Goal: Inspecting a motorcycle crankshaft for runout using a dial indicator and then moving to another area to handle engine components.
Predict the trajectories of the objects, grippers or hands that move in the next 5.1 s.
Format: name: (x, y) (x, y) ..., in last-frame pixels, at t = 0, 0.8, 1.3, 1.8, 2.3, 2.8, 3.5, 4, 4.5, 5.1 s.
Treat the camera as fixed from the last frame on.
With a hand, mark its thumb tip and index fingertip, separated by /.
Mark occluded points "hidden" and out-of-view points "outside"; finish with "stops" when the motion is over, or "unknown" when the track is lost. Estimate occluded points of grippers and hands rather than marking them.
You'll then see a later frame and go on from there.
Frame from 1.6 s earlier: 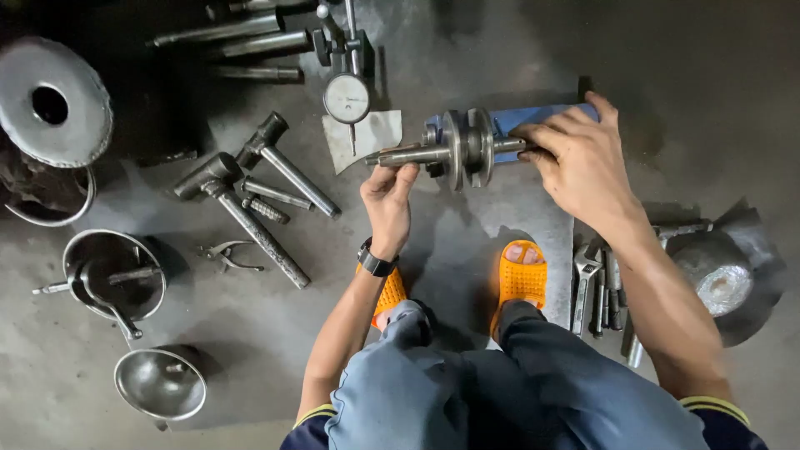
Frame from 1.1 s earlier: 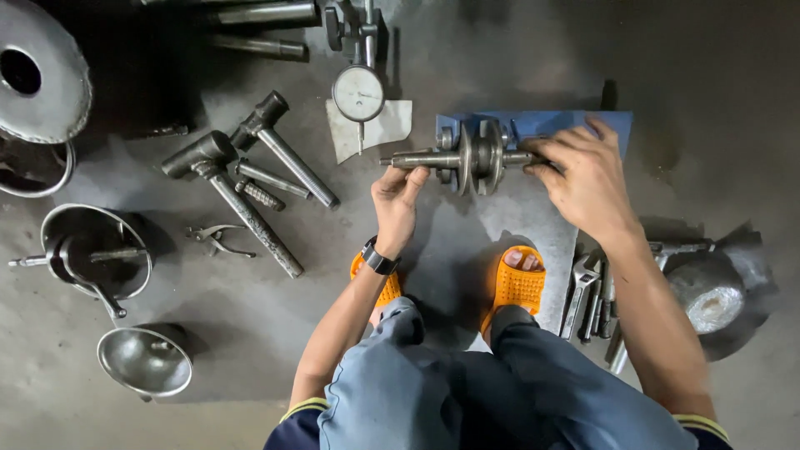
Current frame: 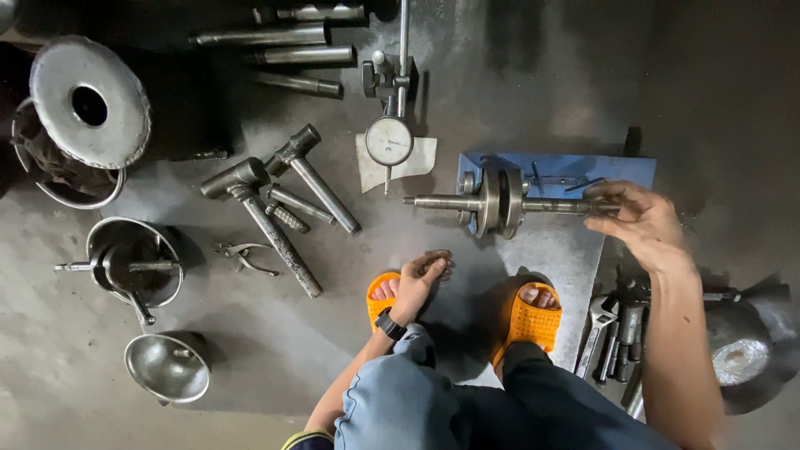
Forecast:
dial indicator on magnetic stand: (390, 125) (388, 125) (421, 122) (441, 123) stops
left hand: (444, 261)/(450, 254) (408, 101)/(389, 60) (404, 97)/(403, 46) (427, 97)/(418, 44) (426, 99)/(416, 46) (428, 103)/(417, 48) (425, 101)/(417, 48) (433, 100)/(418, 48) (426, 99)/(417, 48) (414, 173)/(414, 168)
right hand: (587, 227)/(589, 195) (601, 220)/(592, 178) (618, 203)/(594, 192) (601, 201)/(591, 202) (593, 217)/(594, 208) (597, 216)/(597, 205) (593, 221)/(594, 205) (600, 210)/(588, 191) (591, 216)/(593, 209) (590, 217)/(593, 202)

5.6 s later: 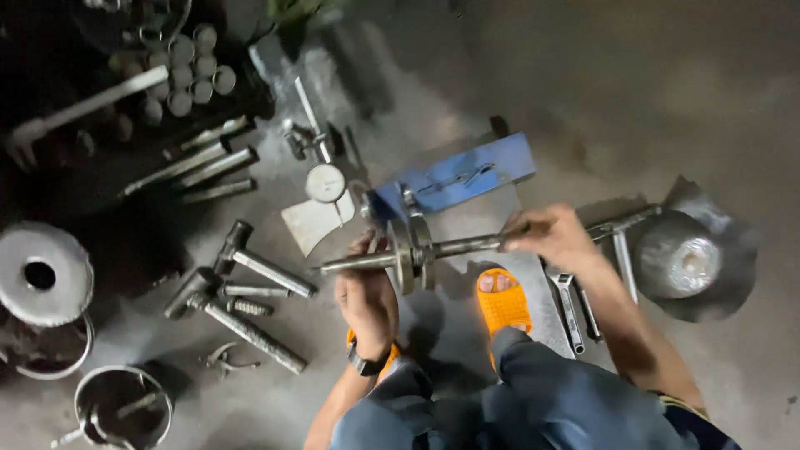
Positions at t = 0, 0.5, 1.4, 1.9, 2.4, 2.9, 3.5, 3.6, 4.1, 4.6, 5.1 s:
steel crankshaft with connecting rod: (411, 255) (571, 244) (737, 236) (541, 228) (386, 228) (391, 220) (393, 215) (401, 217) stops
left hand: (346, 261)/(366, 254) (628, 216)/(623, 198) (468, 229)/(473, 202) (465, 242)/(469, 249) (347, 252)/(353, 258) (359, 242)/(360, 244) (356, 249)/(356, 243) (363, 261)/(364, 250) (392, 290)/(396, 280) stops
right hand: (499, 247)/(503, 233) (593, 213)/(546, 204) (710, 239)/(755, 218) (565, 302)/(584, 149) (431, 214)/(424, 205) (429, 207)/(424, 200) (460, 192)/(452, 166) (473, 181)/(468, 182) (469, 190)/(469, 192) (474, 201)/(469, 184) (471, 204)/(465, 182)

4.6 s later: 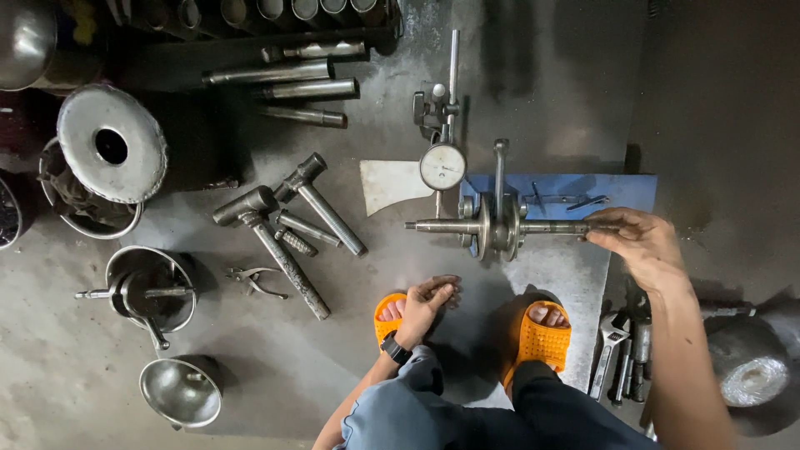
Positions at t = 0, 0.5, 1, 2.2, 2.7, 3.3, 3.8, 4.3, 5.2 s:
steel crankshaft with connecting rod: (499, 226) (498, 226) (497, 226) (501, 248) (569, 338) (797, 352) outside outside (506, 251)
left hand: (452, 287)/(458, 279) (450, 286)/(457, 277) (448, 286)/(456, 277) (448, 255)/(453, 264) (559, 318)/(583, 313) (665, 312)/(664, 301) (560, 243)/(541, 220) (639, 327)/(638, 301) (457, 263)/(455, 261)
right hand: (589, 241)/(591, 221) (587, 245)/(593, 219) (600, 226)/(594, 211) (608, 256)/(610, 243) (601, 275)/(540, 244) outside outside (771, 375)/outside (553, 251)/(553, 239)

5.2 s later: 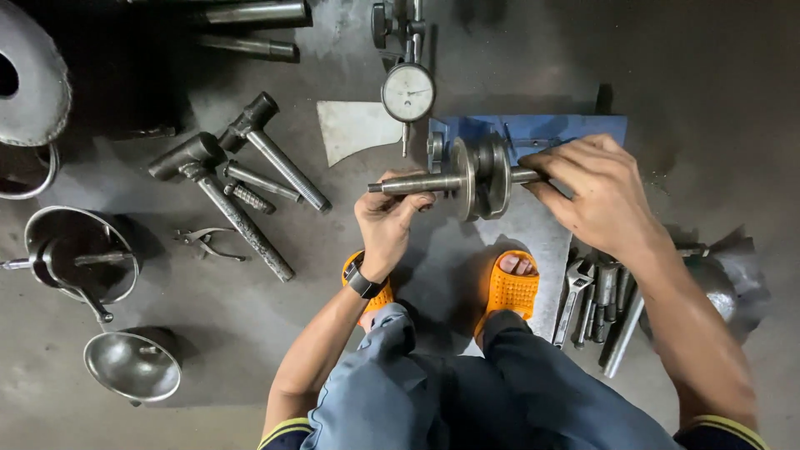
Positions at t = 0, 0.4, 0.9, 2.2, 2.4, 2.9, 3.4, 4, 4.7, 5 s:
steel crankshaft with connecting rod: (481, 179) (473, 170) (472, 171) (472, 175) (472, 174) (471, 174) (470, 174) (467, 174) (464, 167) (470, 166)
left hand: (429, 193)/(427, 193) (428, 180)/(425, 178) (419, 195)/(413, 184) (424, 241)/(428, 230) (425, 241)/(428, 230) (425, 240)/(428, 229) (423, 240)/(427, 230) (423, 239)/(426, 231) (412, 244)/(413, 236) (386, 238)/(388, 229)
right hand: (530, 178)/(530, 164) (517, 169)/(516, 159) (553, 168)/(557, 125) (581, 163)/(571, 167) (577, 159)/(566, 176) (564, 182)/(570, 158) (567, 179)/(568, 164) (578, 152)/(585, 108) (480, 160)/(502, 107) (463, 211)/(473, 194)

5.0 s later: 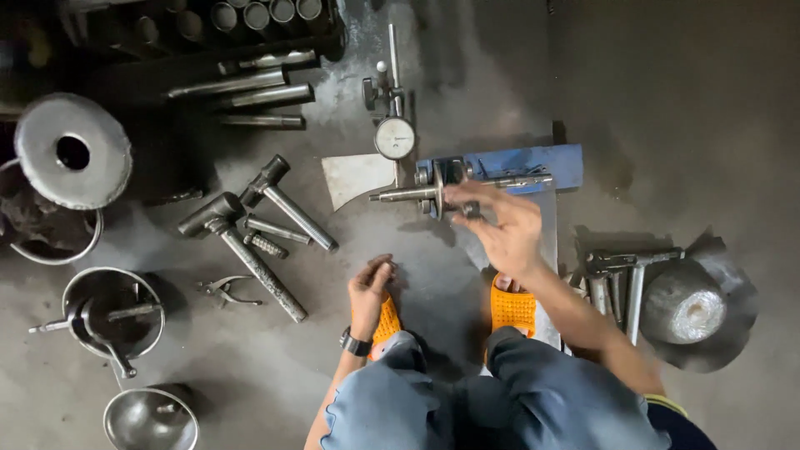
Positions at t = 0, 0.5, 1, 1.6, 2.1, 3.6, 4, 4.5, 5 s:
steel crankshaft with connecting rod: (450, 190) (481, 273) (470, 205) (456, 196) (462, 194) (460, 192) (459, 189) (451, 189) (465, 222)
left hand: (387, 262)/(388, 255) (449, 191)/(512, 210) (402, 211)/(409, 191) (407, 204)/(408, 212) (401, 212)/(403, 212) (411, 261)/(417, 255) (410, 261)/(416, 254) (407, 209)/(406, 204) (407, 220)/(413, 233)
right hand: (444, 213)/(448, 198) (537, 314)/(515, 287) (517, 228)/(513, 202) (492, 192)/(495, 176) (518, 186)/(514, 177) (517, 188)/(513, 180) (508, 201)/(509, 171) (500, 196)/(505, 164) (516, 232)/(525, 217)

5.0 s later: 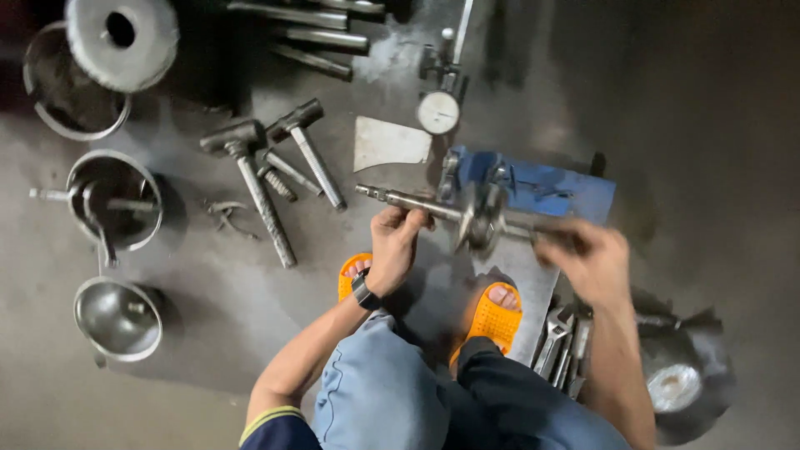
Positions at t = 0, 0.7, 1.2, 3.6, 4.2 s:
steel crankshaft with connecting rod: (482, 219) (203, 319) (105, 366) (123, 339) (123, 339)
steel crankshaft with connecting rod: (92, 200) (92, 200) (92, 200) (59, 291) (542, 294)
left hand: (426, 199)/(427, 214) outside (66, 369)/(72, 356) (205, 397)/(216, 388) (345, 258)/(355, 255)
right hand: (527, 245)/(541, 234) (153, 291)/(162, 290) (54, 395)/(54, 390) outside (544, 360)/(551, 319)

